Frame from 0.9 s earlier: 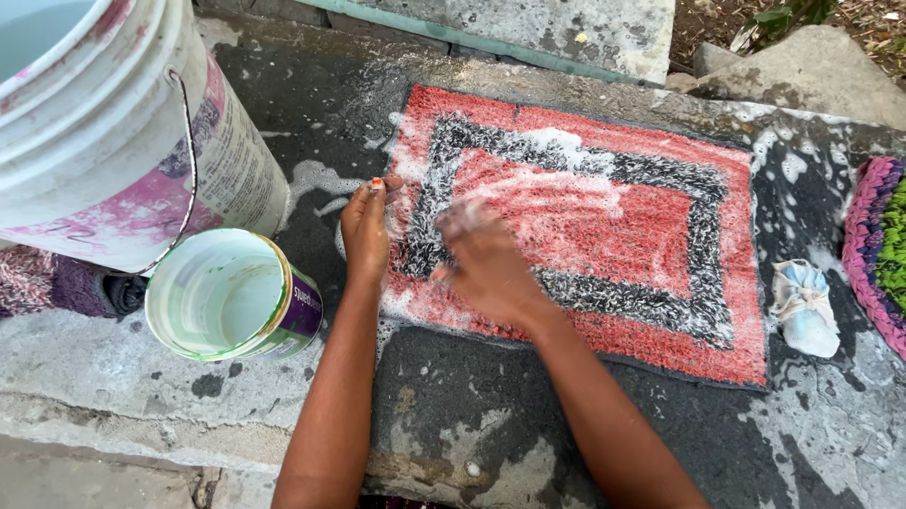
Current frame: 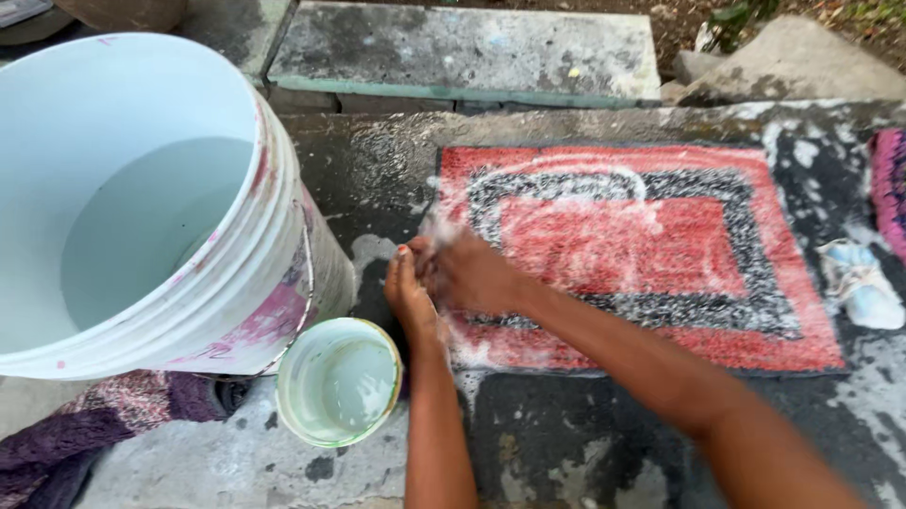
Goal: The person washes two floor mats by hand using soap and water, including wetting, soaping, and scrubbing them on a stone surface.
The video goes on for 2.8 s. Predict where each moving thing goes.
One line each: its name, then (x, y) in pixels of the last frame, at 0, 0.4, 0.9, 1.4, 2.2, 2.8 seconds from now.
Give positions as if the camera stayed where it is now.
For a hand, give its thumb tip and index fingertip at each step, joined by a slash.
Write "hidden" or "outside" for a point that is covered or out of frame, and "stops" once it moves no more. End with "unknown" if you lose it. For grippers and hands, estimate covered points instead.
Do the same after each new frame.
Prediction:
small foam-covered scrub brush: (440, 247) (461, 200) (444, 227) (474, 299) (513, 179) (480, 237)
left hand: (401, 255)/(418, 247) (376, 262)/(385, 252) (382, 261)/(395, 249) (388, 256)/(400, 246) (447, 252)/(443, 253) (432, 253)/(433, 245)
right hand: (445, 286)/(446, 253) (460, 250)/(442, 216) (455, 260)/(445, 250) (483, 312)/(447, 312) (496, 218)/(491, 176) (503, 276)/(497, 264)

